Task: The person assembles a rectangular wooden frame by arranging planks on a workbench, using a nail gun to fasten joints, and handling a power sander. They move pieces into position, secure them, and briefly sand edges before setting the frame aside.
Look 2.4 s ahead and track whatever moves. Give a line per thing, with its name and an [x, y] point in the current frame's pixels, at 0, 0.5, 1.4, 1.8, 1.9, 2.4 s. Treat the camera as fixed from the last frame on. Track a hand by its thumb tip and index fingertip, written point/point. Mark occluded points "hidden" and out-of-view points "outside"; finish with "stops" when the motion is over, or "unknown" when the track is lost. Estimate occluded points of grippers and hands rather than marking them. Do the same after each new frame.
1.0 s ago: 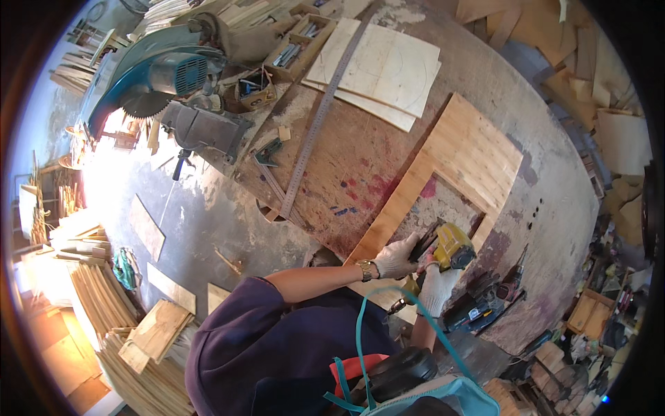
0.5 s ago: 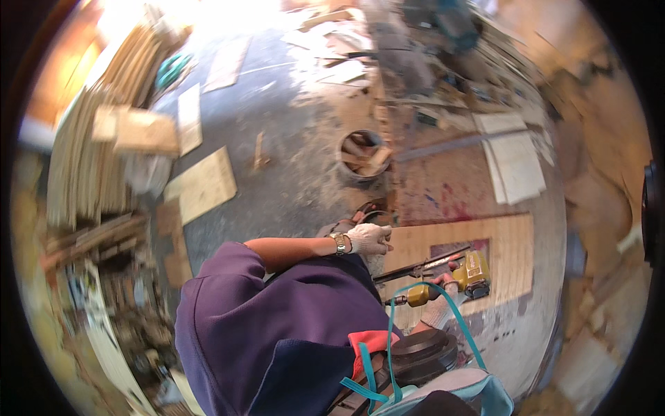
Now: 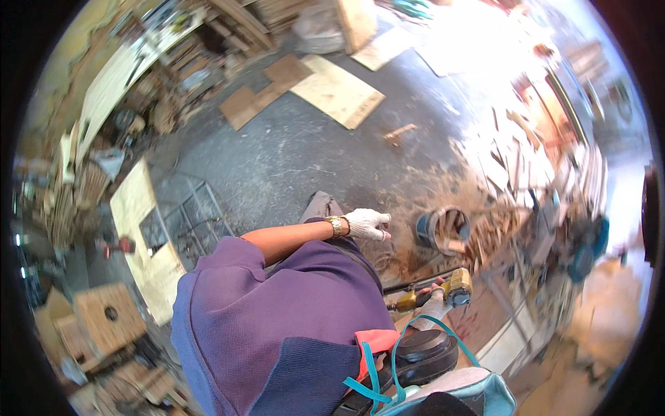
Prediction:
yellow pneumatic nail gun: [455, 287] [385, 179] [302, 86] [280, 65] [287, 58] [270, 103]
left hand: [387, 237]/[382, 227] [286, 166]/[283, 162] [175, 90]/[175, 90] [156, 78]/[157, 80] [155, 66]/[157, 68] [135, 60]/[134, 64]
right hand: [434, 287]/[444, 281] [376, 192]/[388, 180] [296, 112]/[303, 109] [275, 71]/[277, 72] [283, 65]/[285, 65] [262, 108]/[271, 111]

